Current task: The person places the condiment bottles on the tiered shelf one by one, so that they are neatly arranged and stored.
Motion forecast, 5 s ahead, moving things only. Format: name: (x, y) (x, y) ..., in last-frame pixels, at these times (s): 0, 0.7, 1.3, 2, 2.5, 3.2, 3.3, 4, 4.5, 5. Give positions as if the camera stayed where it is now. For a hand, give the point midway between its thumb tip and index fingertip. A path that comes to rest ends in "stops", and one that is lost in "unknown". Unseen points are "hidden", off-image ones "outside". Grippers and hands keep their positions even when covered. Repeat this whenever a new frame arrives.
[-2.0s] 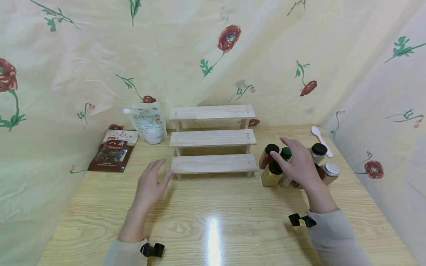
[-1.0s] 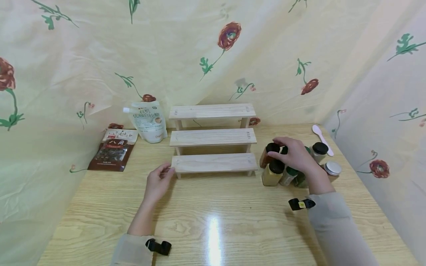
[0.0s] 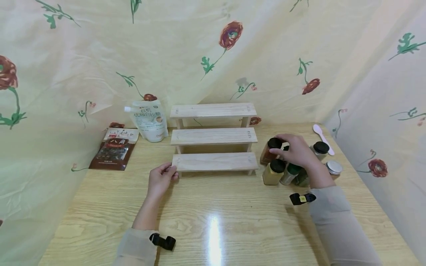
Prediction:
black-capped jar of red spice: (270, 151) (275, 128) (259, 117) (237, 109) (223, 104) (208, 101) (208, 101) (193, 101) (185, 99) (186, 99)
right hand: (279, 143) (283, 119) (269, 107) (245, 98) (229, 92) (214, 89) (213, 89) (198, 86) (189, 85) (207, 96)

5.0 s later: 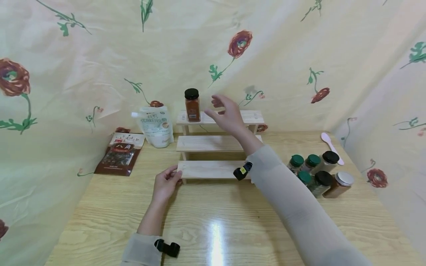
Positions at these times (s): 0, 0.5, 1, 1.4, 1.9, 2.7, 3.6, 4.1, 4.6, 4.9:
green-capped shaker with black-and-white label: (295, 163) (295, 163) (295, 163) (295, 163) (295, 163) (296, 163) (291, 142) (278, 124) (262, 117) (255, 112)
right hand: (215, 103) (238, 122) (270, 137) (296, 148) (304, 156) (303, 160) (301, 132) (289, 114) (272, 106) (264, 100)

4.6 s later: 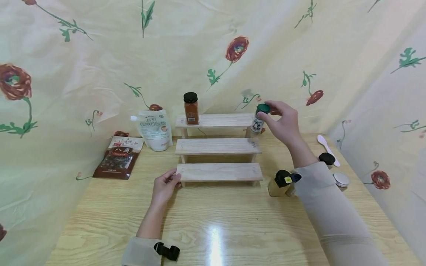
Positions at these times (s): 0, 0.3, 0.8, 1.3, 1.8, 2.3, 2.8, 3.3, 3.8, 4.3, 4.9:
green-capped shaker with black-and-white label: (259, 119) (252, 114) (234, 110) (222, 108) stops
right hand: (268, 108) (260, 103) (242, 98) (229, 95) (225, 99) (236, 112) (259, 119) (285, 130) (305, 144) (315, 153) (314, 160)

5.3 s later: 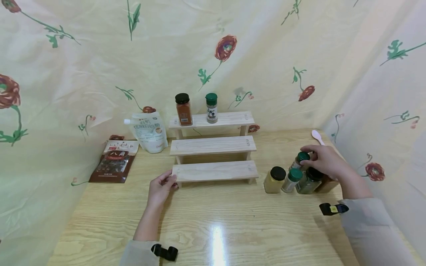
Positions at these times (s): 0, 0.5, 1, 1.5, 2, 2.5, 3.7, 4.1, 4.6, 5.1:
green-capped shaker of reddish spice: (299, 162) (295, 155) (286, 141) (276, 126) (265, 112) (250, 107) (240, 107) stops
right hand: (307, 157) (305, 147) (297, 131) (287, 116) (276, 101) (260, 96) (247, 95) (249, 95) (264, 108) (276, 122)

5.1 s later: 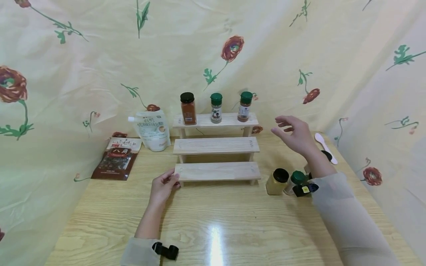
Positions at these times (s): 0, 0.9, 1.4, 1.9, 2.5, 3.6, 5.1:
black-capped jar of gray powder: (326, 157) (326, 157) (326, 157) (316, 161) (318, 162) (314, 155) (273, 151)
right hand: (281, 124) (306, 140) (320, 143) (324, 155) (325, 156) (323, 143) (289, 135)

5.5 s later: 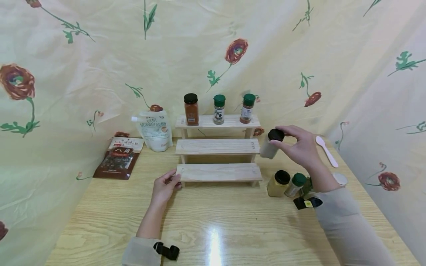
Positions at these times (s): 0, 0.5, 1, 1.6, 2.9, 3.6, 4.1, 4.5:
black-capped jar of gray powder: (271, 144) (256, 141) (240, 140) (225, 138) (197, 138) (192, 137) stops
right hand: (281, 136) (265, 132) (246, 131) (230, 128) (199, 126) (195, 127) (218, 131) (235, 139)

